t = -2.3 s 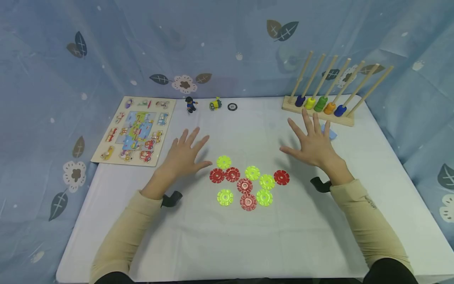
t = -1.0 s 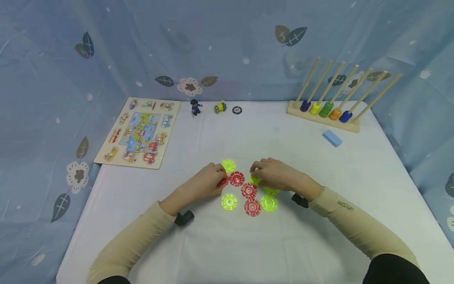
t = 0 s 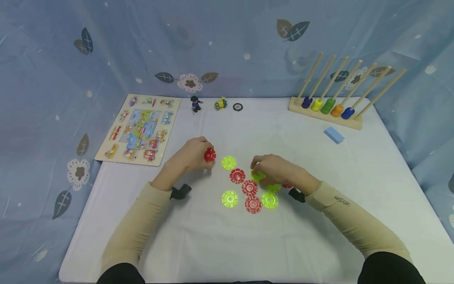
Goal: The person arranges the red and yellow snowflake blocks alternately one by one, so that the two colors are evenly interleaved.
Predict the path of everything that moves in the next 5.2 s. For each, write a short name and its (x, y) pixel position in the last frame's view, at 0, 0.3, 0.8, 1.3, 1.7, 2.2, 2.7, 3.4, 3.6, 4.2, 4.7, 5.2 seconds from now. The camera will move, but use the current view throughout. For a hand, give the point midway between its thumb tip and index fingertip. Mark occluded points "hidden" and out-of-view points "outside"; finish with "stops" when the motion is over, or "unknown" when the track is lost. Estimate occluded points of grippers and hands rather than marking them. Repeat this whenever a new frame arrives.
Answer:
red snowflake block: (210, 155) (215, 140) (213, 137) (211, 138) (208, 139) (209, 140) (209, 140) (210, 139) (210, 139) (209, 140) (208, 143) hidden
yellow snowflake block: (258, 175) (257, 176) (259, 156) (233, 135) (220, 138) (220, 138) (222, 138) stops
red snowflake block: (238, 176) (238, 176) (238, 176) (238, 176) (238, 176) (238, 176) (238, 176) (238, 176) (237, 176) (233, 178) (235, 179) (248, 164)
left hand: (214, 158) (216, 142) (215, 139) (213, 140) (210, 140) (210, 141) (210, 141) (210, 141) (210, 141) (210, 141) (222, 136) (225, 139)
right hand: (257, 181) (256, 180) (256, 158) (233, 136) (220, 139) (220, 138) (229, 133) (243, 177) (237, 180) (234, 180) (236, 181) (247, 167)

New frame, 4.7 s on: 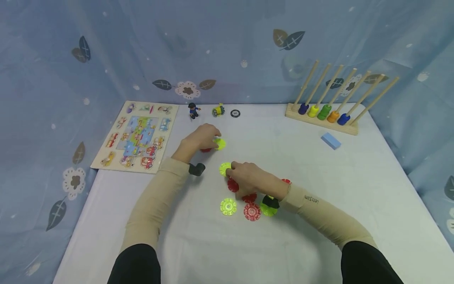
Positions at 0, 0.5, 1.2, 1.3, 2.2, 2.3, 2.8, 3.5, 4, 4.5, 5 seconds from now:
red snowflake block: (233, 185) (245, 170) (238, 142) (235, 143) (231, 145) stops
yellow snowflake block: (270, 191) (270, 191) (270, 191) (270, 191) (270, 191) (270, 191) (270, 191) (270, 190) (269, 193) (269, 188) (272, 159)
right hand: (234, 188) (245, 173) (239, 144) (237, 145) (232, 146) (232, 145) (248, 146) (270, 193) (267, 199) (269, 194) (271, 164)

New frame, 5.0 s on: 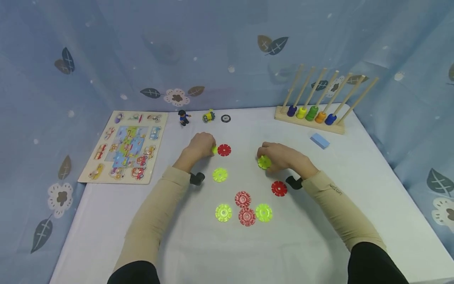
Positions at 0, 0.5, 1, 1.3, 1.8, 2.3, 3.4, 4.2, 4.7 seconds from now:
yellow snowflake block: (264, 162) (251, 149) (240, 148) stops
red snowflake block: (279, 189) (279, 189) (279, 189) (279, 189) (279, 189) (279, 189) (273, 179) (258, 149) (250, 148)
right hand: (263, 166) (251, 153) (240, 150) (237, 151) (244, 150) (268, 180) (273, 183) (259, 153) (250, 151)

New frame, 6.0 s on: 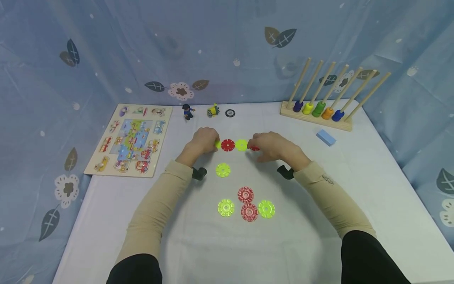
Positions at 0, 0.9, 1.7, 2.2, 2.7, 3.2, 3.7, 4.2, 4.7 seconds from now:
red snowflake block: (245, 195) (245, 194) (245, 189) (259, 173) (272, 148) (269, 143) (269, 147) (253, 181) (249, 195)
right hand: (254, 156) (244, 201) (245, 195) (259, 176) (273, 151) (270, 145) (269, 151) (253, 187) (234, 176)

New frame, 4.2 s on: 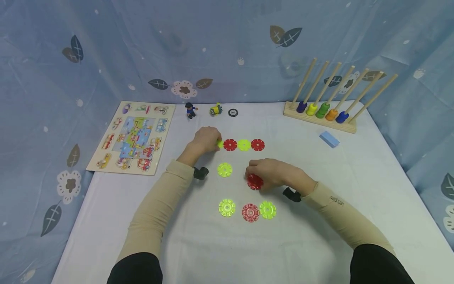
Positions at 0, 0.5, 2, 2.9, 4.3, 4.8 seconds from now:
red snowflake block: (255, 181) (250, 195) stops
yellow snowflake block: (225, 170) (225, 170) (239, 159) (273, 144) stops
right hand: (255, 187) (236, 176) (238, 162) (273, 147) (258, 177) (250, 202)

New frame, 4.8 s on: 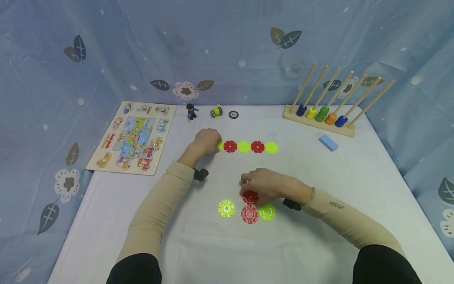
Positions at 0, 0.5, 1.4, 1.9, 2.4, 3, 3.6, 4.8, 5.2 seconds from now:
red snowflake block: (250, 196) (250, 197) (256, 194) (259, 193) (260, 192) (281, 167) (286, 147) stops
right hand: (250, 203) (250, 203) (257, 199) (260, 197) (259, 197) (280, 170) (287, 149) (265, 178) (260, 210)

